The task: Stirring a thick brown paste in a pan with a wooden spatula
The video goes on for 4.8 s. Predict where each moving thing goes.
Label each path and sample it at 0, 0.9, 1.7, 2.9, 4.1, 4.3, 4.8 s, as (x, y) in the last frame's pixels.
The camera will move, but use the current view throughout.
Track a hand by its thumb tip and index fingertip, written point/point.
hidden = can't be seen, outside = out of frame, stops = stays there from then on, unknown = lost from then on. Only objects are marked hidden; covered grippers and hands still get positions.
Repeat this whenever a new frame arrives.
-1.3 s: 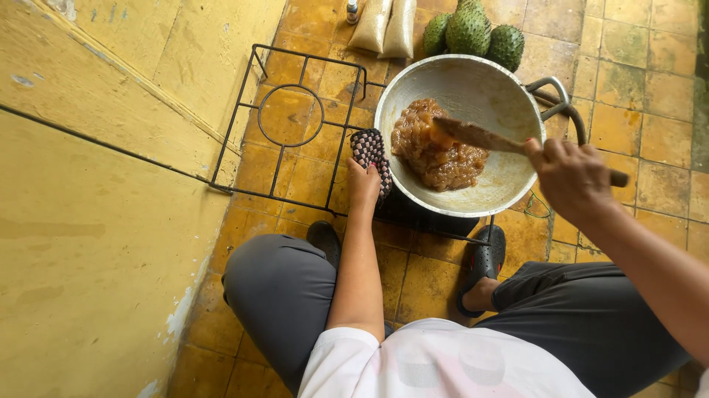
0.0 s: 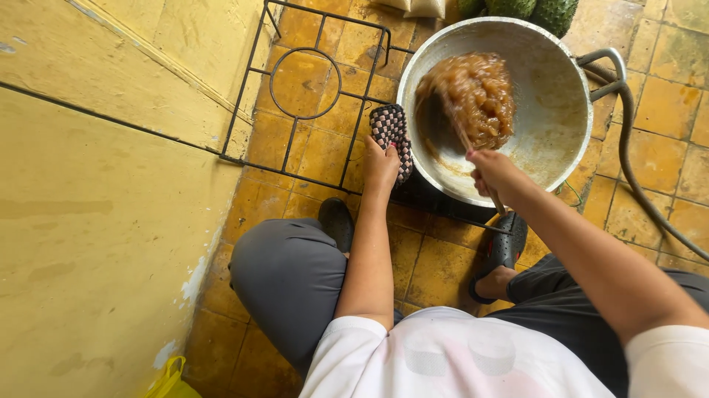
wooden spatula: (468, 146) (537, 141) (588, 157) (514, 155) (536, 147) stops
thick brown paste: (471, 99) (474, 118) (479, 116) (475, 116) (488, 119) stops
right hand: (471, 155)/(470, 157) (553, 148)/(519, 158) (624, 164)/(626, 170) (524, 156)/(505, 165) (554, 171)/(566, 178) stops

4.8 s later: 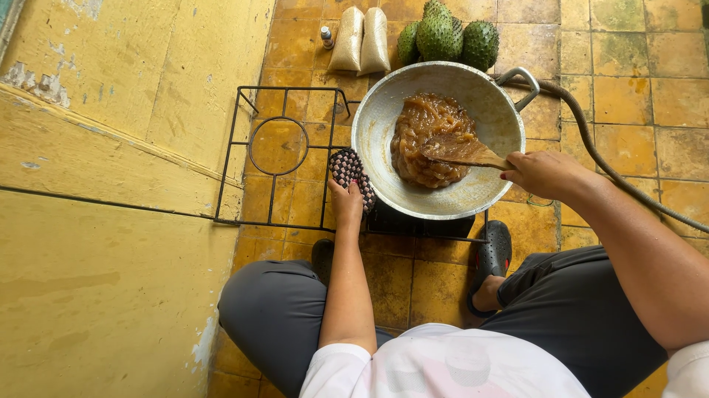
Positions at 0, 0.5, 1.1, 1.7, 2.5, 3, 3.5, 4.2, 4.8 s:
wooden spatula: (482, 157) (483, 157) (493, 151) (519, 114) (508, 143) (511, 147) (476, 143) (521, 126) (469, 184)
thick brown paste: (433, 140) (433, 140) (431, 143) (431, 141) (424, 157) (431, 154) (412, 158) (418, 154) (415, 145)
right hand: (501, 175)/(517, 175) (503, 175)/(518, 174) (509, 167)/(521, 160) (539, 122)/(538, 117) (557, 147)/(532, 138) (522, 160)/(526, 150) (505, 149)/(488, 135) (533, 131)/(544, 137) (479, 198)/(486, 196)

